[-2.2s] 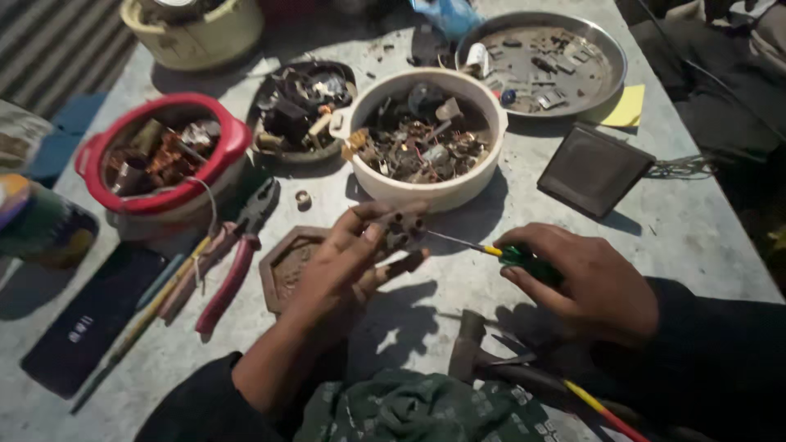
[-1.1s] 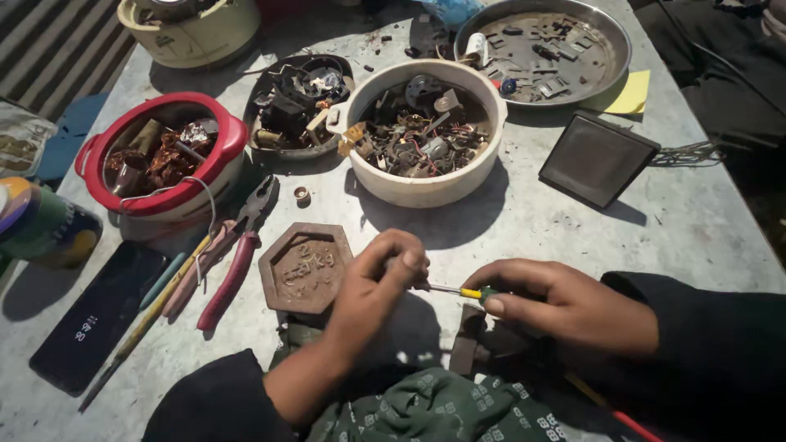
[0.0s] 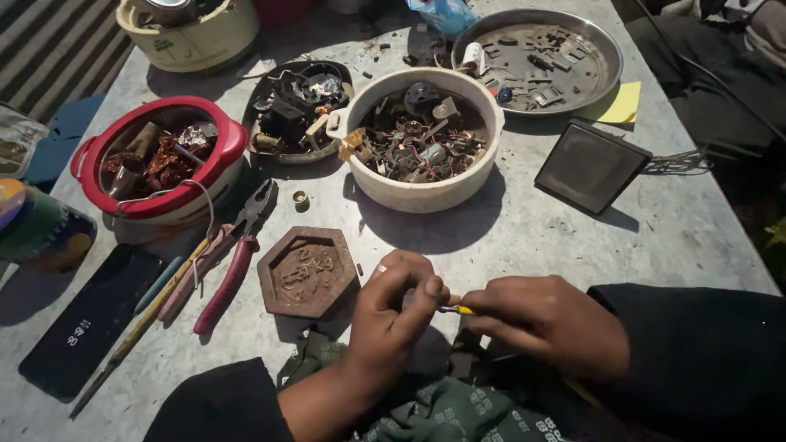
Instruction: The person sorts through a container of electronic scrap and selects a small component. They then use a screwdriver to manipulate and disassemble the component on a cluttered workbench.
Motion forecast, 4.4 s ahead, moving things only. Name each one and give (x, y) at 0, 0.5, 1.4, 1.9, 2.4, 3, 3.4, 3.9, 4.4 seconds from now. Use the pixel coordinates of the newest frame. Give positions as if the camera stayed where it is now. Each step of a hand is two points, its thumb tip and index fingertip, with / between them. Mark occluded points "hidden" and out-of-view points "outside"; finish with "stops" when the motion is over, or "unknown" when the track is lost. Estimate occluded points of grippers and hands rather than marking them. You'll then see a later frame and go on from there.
green and yellow screwdriver: (468, 311) (480, 320) (470, 321) (455, 317) (457, 323) (455, 333) (448, 311) (447, 320) (457, 313)
small dark electrical component: (424, 297) (416, 302) (399, 301) (392, 307) (383, 319) (384, 324) (386, 311) (389, 316) (387, 310)
left hand: (437, 283)/(435, 298) (432, 292)/(431, 302) (435, 311)/(431, 248) (379, 265)/(419, 267) (373, 271)/(407, 254) (388, 283)/(410, 259) (380, 272)/(398, 246) (389, 273)/(410, 246) (381, 267)/(403, 243)
right hand: (482, 332)/(461, 305) (494, 331)/(467, 326) (483, 333)/(458, 328) (463, 341)/(445, 311) (478, 324)/(449, 318) (464, 350)/(451, 348) (470, 335)/(459, 299) (456, 328)/(461, 343) (472, 334)/(453, 325)

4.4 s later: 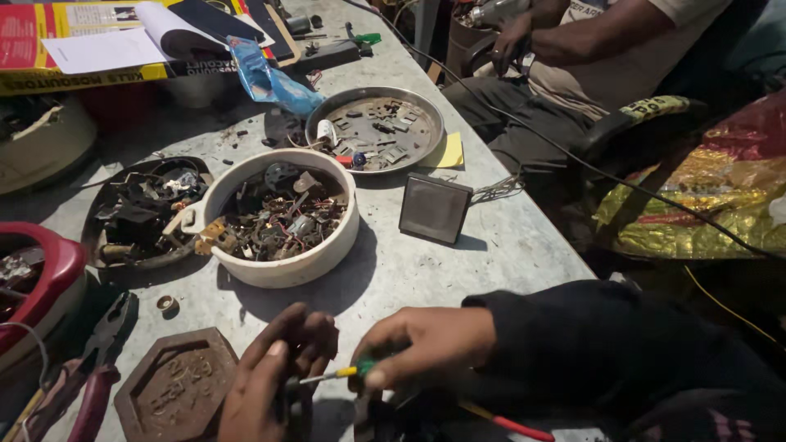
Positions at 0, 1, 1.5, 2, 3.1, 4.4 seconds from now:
green and yellow screwdriver: (355, 370) (365, 394) (344, 350) (364, 361) (355, 343) (349, 338)
small dark electrical component: (292, 390) (310, 399) (297, 371) hidden hidden (303, 359)
left hand: (275, 347)/(296, 315) (314, 369)/(323, 338) (293, 333)/(301, 306) (304, 341)/(317, 313) (292, 327)/(308, 305) (296, 323)/(304, 295)
right hand: (371, 386)/(356, 383) (370, 414)/(388, 427) (362, 373)/(361, 347) (369, 386)/(366, 379) (372, 353)/(368, 345) (377, 358)/(357, 329)

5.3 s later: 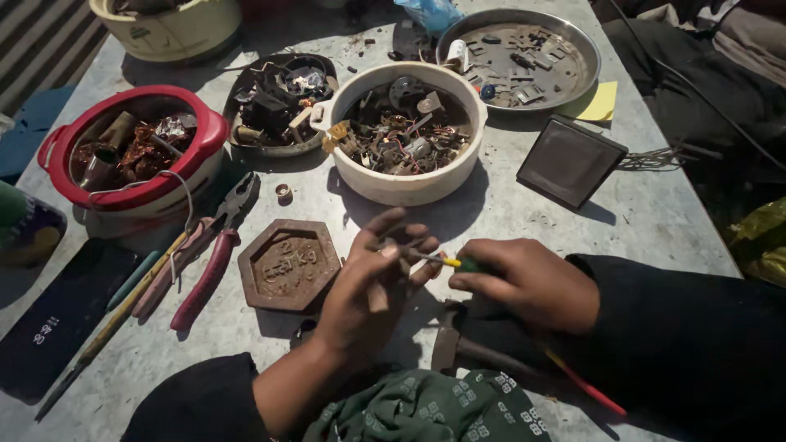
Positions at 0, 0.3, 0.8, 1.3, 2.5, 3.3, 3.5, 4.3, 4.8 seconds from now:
green and yellow screwdriver: (458, 264) (461, 258) (473, 274) (467, 254) (481, 248) (479, 269) (482, 265) (464, 275) (459, 290)
small dark electrical component: (393, 250) (396, 245) (405, 259) (401, 250) (414, 254) (440, 280) (440, 280) (429, 285) (427, 278)
left hand: (388, 248)/(400, 218) (389, 248)/(404, 221) (415, 279)/(424, 226) (406, 258)/(415, 230) (425, 267)/(425, 234) (457, 313)/(441, 250) (455, 312)/(442, 249) (441, 317)/(439, 251) (436, 310)/(428, 256)
right hand: (459, 288)/(463, 274) (466, 274)/(455, 267) (481, 274)/(463, 295) (479, 280)/(473, 247) (498, 267)/(492, 239) (470, 287)/(468, 266) (471, 285)/(466, 267) (468, 291)/(454, 272) (465, 304)/(459, 277)

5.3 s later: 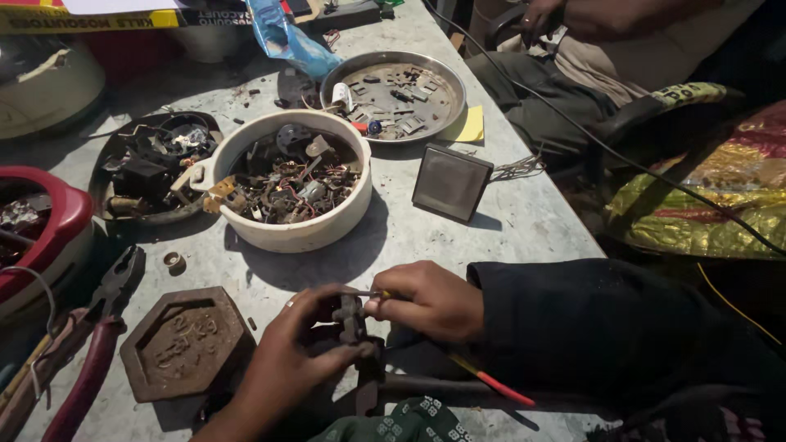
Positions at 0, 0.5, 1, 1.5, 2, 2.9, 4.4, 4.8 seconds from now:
green and yellow screwdriver: (383, 295) (372, 302) (363, 293) (354, 283) (349, 294) (344, 328) stops
small dark electrical component: (351, 319) (343, 314) (285, 271) (264, 269) (269, 292) (273, 324) (273, 331) (262, 336)
left hand: (363, 354)/(347, 291) (356, 343)/(337, 287) (315, 286)/(284, 248) (231, 262)/(285, 248) (255, 289)/(278, 256) (247, 298)/(286, 291) (247, 307)/(281, 304) (230, 310)/(269, 308)
right hand: (375, 312)/(384, 312) (382, 314)/(371, 299) (380, 282)/(359, 245) (361, 303)/(331, 269) (358, 315)/(329, 286) (361, 332)/(341, 340) (359, 343)/(337, 322) (362, 345)/(337, 321)

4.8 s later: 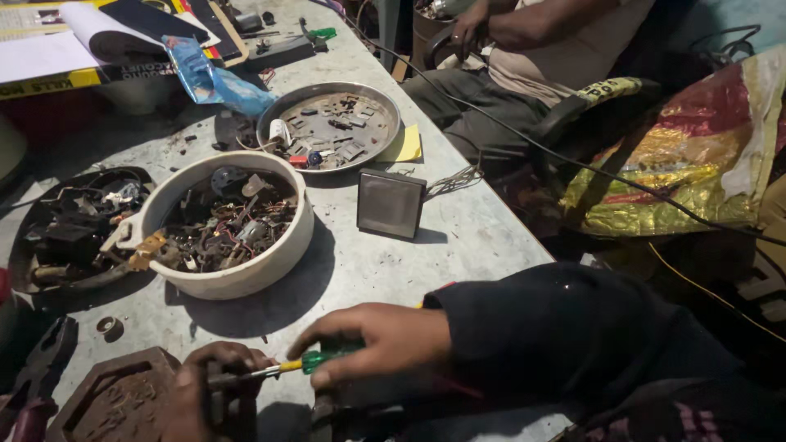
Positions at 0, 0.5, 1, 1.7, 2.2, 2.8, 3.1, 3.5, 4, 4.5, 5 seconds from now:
green and yellow screwdriver: (301, 363) (301, 359) (307, 375) (306, 365) (308, 349) (305, 349) (312, 355) (310, 350) (321, 336) (336, 327) (324, 347)
small dark electrical component: (222, 388) (234, 381) (232, 390) (229, 383) (238, 375) (237, 376) (243, 375) (241, 371) (257, 361) (272, 351) (260, 365)
left hand: (183, 366)/(228, 357) (202, 362)/(238, 353) (198, 363)/(241, 361) (195, 355)/(236, 353) (201, 354)/(245, 341) (203, 360)/(247, 345) (206, 355)/(250, 341) (207, 353)/(250, 341) (219, 347)/(266, 332) (237, 339)/(280, 327) (223, 349)/(267, 336)
right hand: (319, 381)/(294, 360) (331, 375)/(320, 354) (320, 381)/(313, 405) (327, 389)/(314, 370) (334, 370)/(313, 333) (320, 368)/(326, 332) (323, 371)/(313, 355) (324, 371)/(320, 350) (337, 355)/(329, 325) (353, 344)/(340, 319) (328, 361)/(315, 350)

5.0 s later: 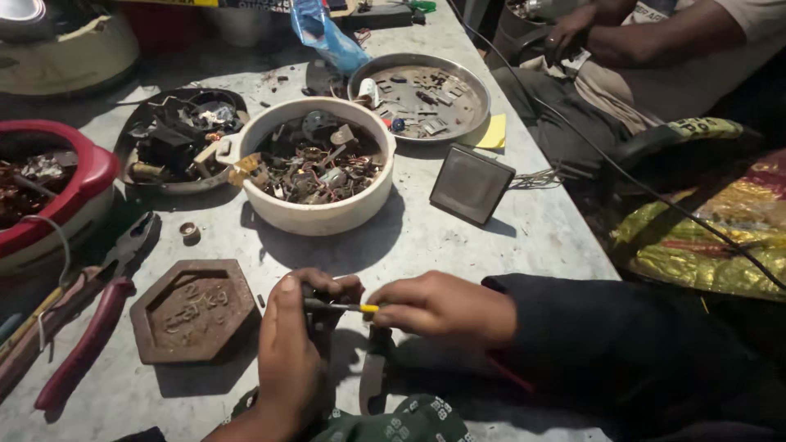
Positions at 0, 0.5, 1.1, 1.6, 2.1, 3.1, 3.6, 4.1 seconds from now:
green and yellow screwdriver: (375, 308) (369, 305) (365, 298) (360, 301) (362, 300) (362, 305) (373, 312) (367, 307)
small dark electrical component: (312, 308) (299, 306) (296, 305) (293, 305) (299, 308) (292, 305) (305, 314) (300, 308)
left hand: (284, 284)/(323, 284) (272, 279)/(312, 283) (268, 274)/(308, 281) (266, 277)/(305, 280) (273, 280)/(314, 284) (263, 276)/(306, 282) (274, 284)/(311, 292) (272, 280)/(307, 286)
right hand: (377, 322)/(363, 309) (379, 308)/(367, 315) (377, 315)/(370, 296) (377, 326)/(379, 297) (389, 330)/(389, 302) (374, 309)/(375, 320) (374, 323)/(364, 330) (377, 332)/(363, 296)

